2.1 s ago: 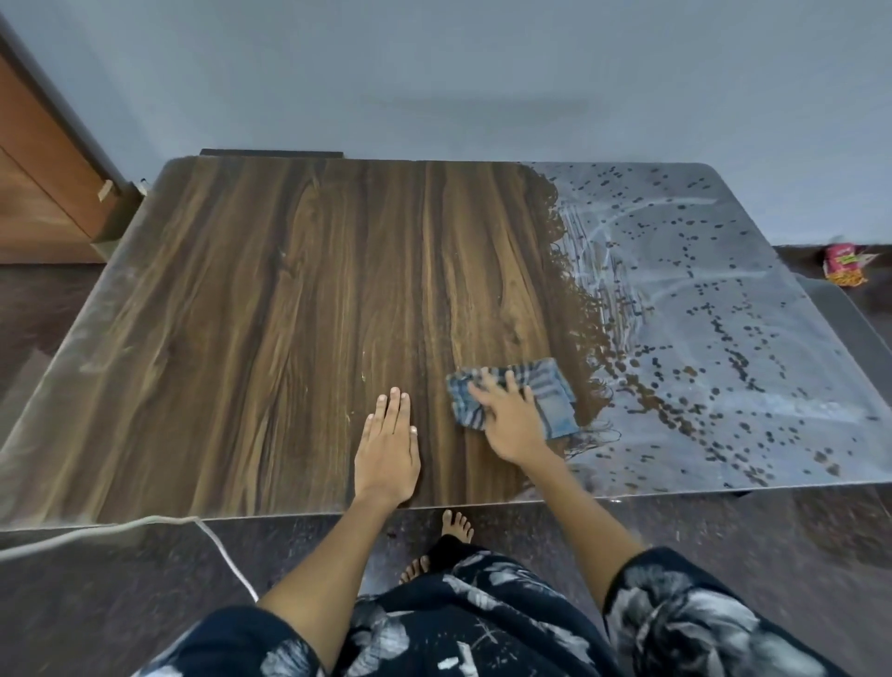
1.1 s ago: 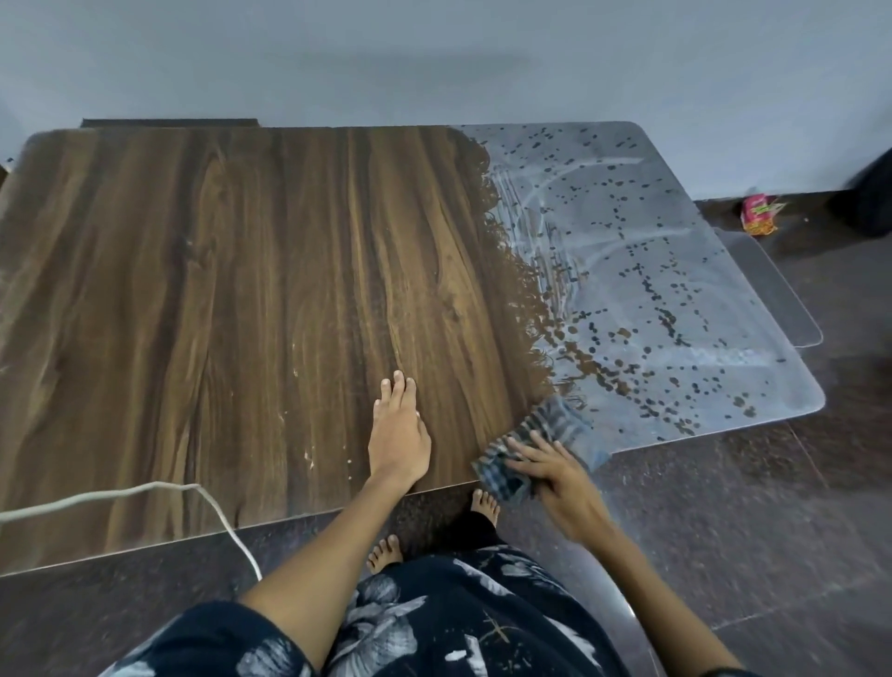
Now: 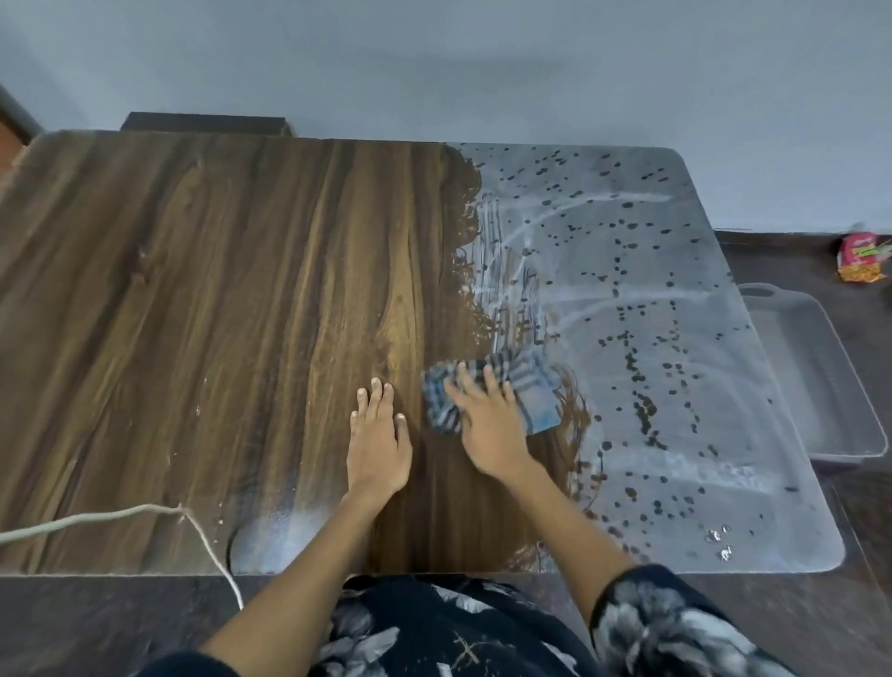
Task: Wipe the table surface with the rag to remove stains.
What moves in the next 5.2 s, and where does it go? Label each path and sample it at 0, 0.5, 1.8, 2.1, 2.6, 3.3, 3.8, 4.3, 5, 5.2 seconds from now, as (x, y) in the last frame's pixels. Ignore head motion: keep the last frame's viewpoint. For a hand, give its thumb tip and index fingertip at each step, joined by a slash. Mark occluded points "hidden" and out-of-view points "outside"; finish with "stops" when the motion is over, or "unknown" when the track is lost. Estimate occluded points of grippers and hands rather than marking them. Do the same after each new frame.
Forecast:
blue striped rag: (493, 392) (532, 338) (521, 271) (477, 271) (484, 229) (479, 232) (490, 198) (512, 176) (478, 154) (490, 177)
left hand: (397, 411)/(382, 380) (395, 410)/(382, 374) (417, 297)/(402, 269) (410, 286)/(404, 256) (416, 245)/(412, 219) (418, 212)/(421, 192) (423, 201)/(425, 178) (427, 181)/(424, 158) stops
right hand: (466, 404)/(448, 367) (506, 341)/(494, 311) (499, 275)/(493, 245) (467, 291)/(443, 265) (467, 245)/(451, 216) (473, 251)/(451, 228) (469, 209)/(459, 184) (487, 180)/(484, 157) (453, 162)/(450, 137) (475, 188)/(466, 163)

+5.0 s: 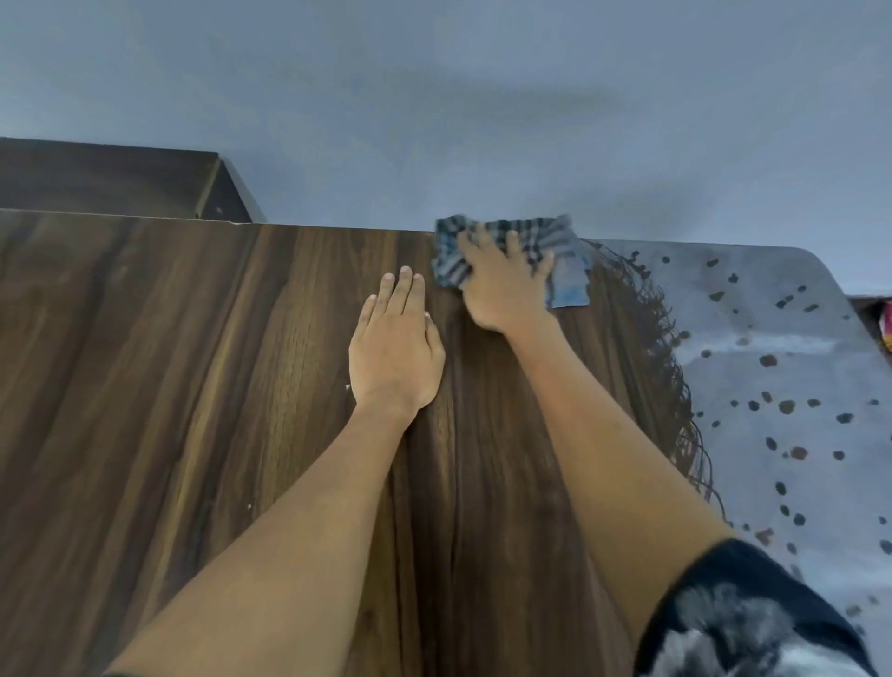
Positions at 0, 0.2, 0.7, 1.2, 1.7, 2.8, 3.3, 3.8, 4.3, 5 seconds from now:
blue striped rag: (511, 258) (537, 309) (453, 268) (429, 309) (531, 406) (343, 551) (560, 559) outside outside outside
left hand: (423, 309)/(412, 266) (418, 309)/(407, 267) (408, 310)/(386, 260) (327, 347)/(271, 325) (352, 486)/(329, 432) outside/(203, 669) outside/(242, 676) outside outside outside
right hand: (468, 270)/(462, 226) (511, 327)/(494, 280) (421, 294)/(387, 263) (407, 341)/(364, 297) (499, 435)/(464, 381) (332, 593)/(259, 590) (493, 567)/(480, 501) outside outside outside

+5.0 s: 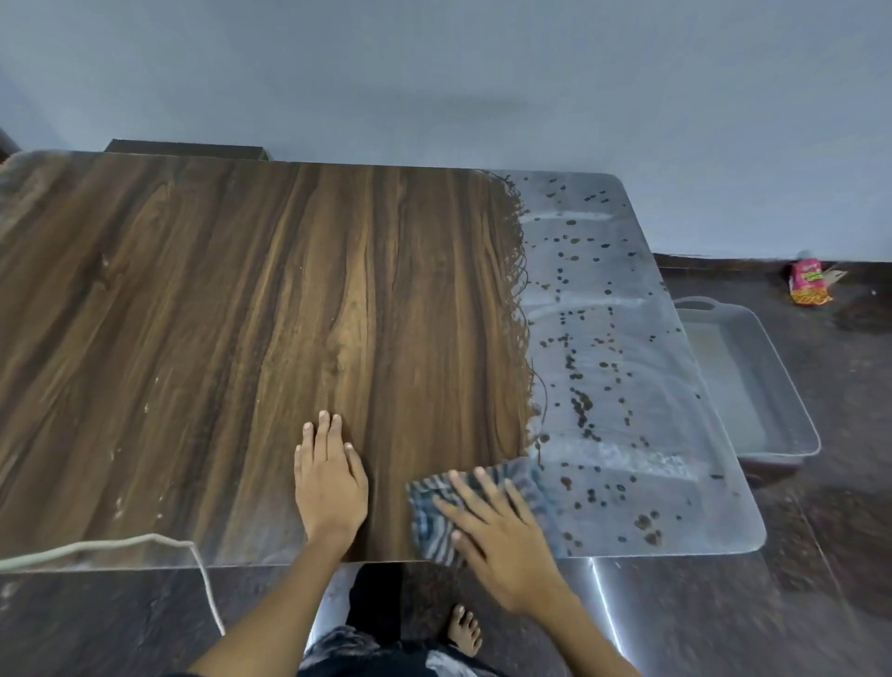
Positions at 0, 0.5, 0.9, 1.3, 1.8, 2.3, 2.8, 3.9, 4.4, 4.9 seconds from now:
blue striped rag: (484, 514) (481, 523) (554, 511) (566, 518) (536, 457) (520, 365) (542, 305) (557, 293) (538, 267) (541, 253)
left hand: (345, 446)/(333, 421) (372, 478)/(348, 445) (399, 491)/(377, 452) (462, 464)/(453, 423) (457, 395)/(442, 365) (458, 336)/(447, 315) (460, 328)/(440, 305) (461, 293)/(452, 269) (467, 254)/(460, 233) (456, 231)/(455, 208)
right hand: (455, 526)/(440, 495) (449, 549)/(428, 522) (499, 506)/(503, 456) (529, 526)/(516, 478) (497, 464)/(486, 453) (480, 378)/(473, 355) (507, 299)/(506, 280) (530, 292)/(525, 273) (516, 269)/(505, 259) (523, 260)/(510, 248)

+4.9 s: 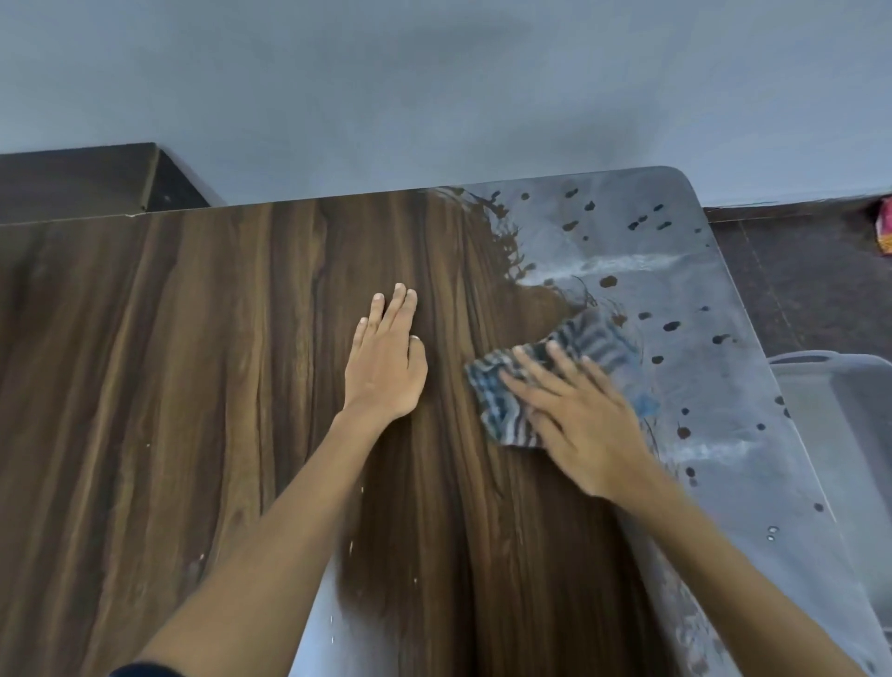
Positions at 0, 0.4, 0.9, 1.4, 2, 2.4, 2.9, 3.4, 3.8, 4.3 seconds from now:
blue striped rag: (560, 382) (511, 293) (510, 223) (512, 200) (462, 221) (483, 198) (547, 267) (530, 472) (482, 390) (496, 255)
left hand: (409, 329)/(405, 282) (418, 294)/(413, 251) (421, 256)/(423, 217) (417, 254)/(407, 214) (406, 263)/(374, 202) (403, 246)/(375, 202) (383, 233)/(352, 208) (382, 300)/(383, 279) (405, 448)/(390, 401) (427, 534)/(412, 479)
right hand: (529, 403)/(503, 363) (471, 312)/(457, 273) (464, 230)/(458, 196) (465, 200)/(461, 170) (418, 235)/(407, 200) (435, 209)/(429, 175) (515, 280)/(493, 252) (513, 538)/(474, 490) (434, 433)/(417, 383) (441, 259)/(445, 226)

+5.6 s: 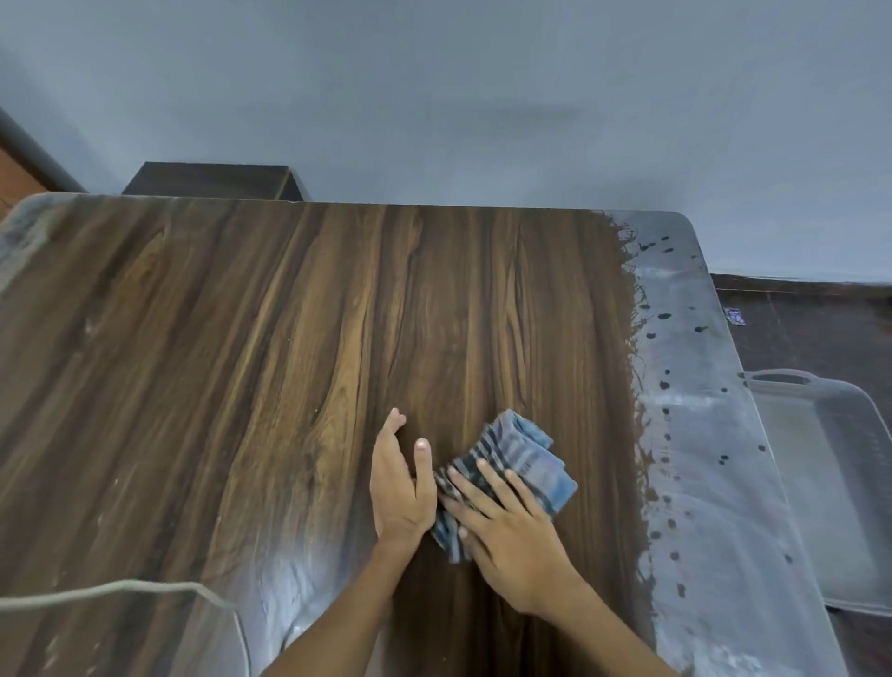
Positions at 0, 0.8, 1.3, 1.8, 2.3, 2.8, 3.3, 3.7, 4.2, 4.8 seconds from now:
blue striped rag: (502, 482) (433, 433) (603, 603) outside (548, 676) (538, 675) outside outside outside (695, 639)
left hand: (419, 438)/(395, 407) (367, 488)/(352, 454) (407, 547)/(400, 501) (398, 611)/(395, 557) (401, 664)/(394, 607) outside/(387, 675) outside outside outside/(408, 669) (573, 566)/(558, 511)
right hand: (465, 531)/(447, 497) (390, 427)/(403, 385) (557, 567)/(562, 518) outside/(451, 650) (490, 671)/(501, 605) (485, 636)/(509, 574) outside outside/(540, 671) outside (669, 588)/(680, 536)

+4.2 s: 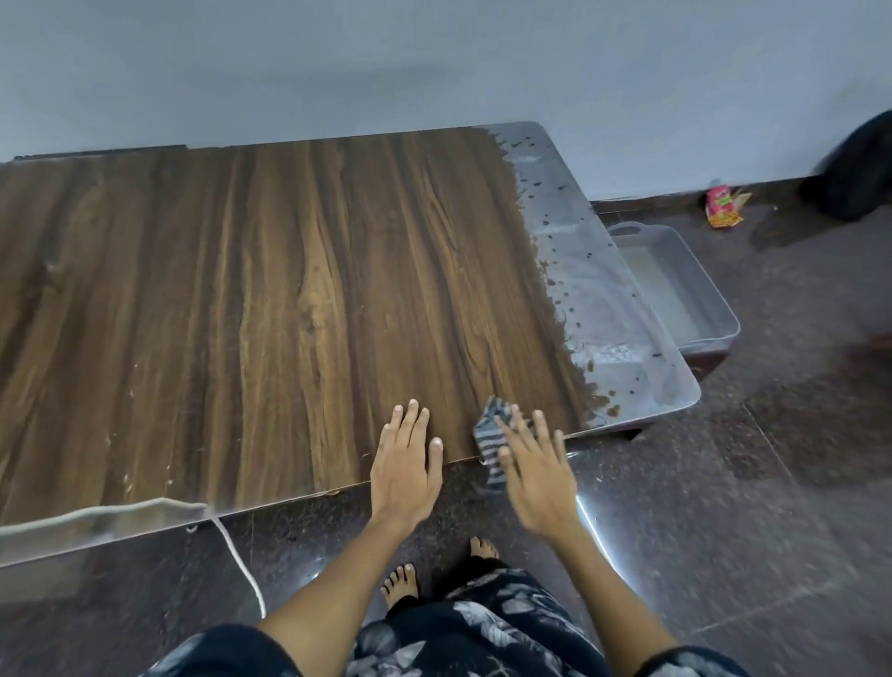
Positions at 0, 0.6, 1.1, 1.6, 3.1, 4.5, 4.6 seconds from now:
blue striped rag: (510, 445) (590, 341) (550, 253) (520, 179) (502, 150) (528, 229) (549, 242)
left hand: (436, 437)/(421, 406) (512, 321)/(495, 299) (500, 242)/(483, 223) (482, 176)/(466, 161) (464, 162)/(454, 145) (479, 208)/(468, 187) (480, 213)/(471, 193)
right hand: (505, 444)/(502, 412) (569, 312)/(572, 296) (530, 231)/(530, 221) (502, 157)/(507, 147) (486, 127)/(494, 114) (508, 217)/(507, 209) (531, 227)/(531, 222)

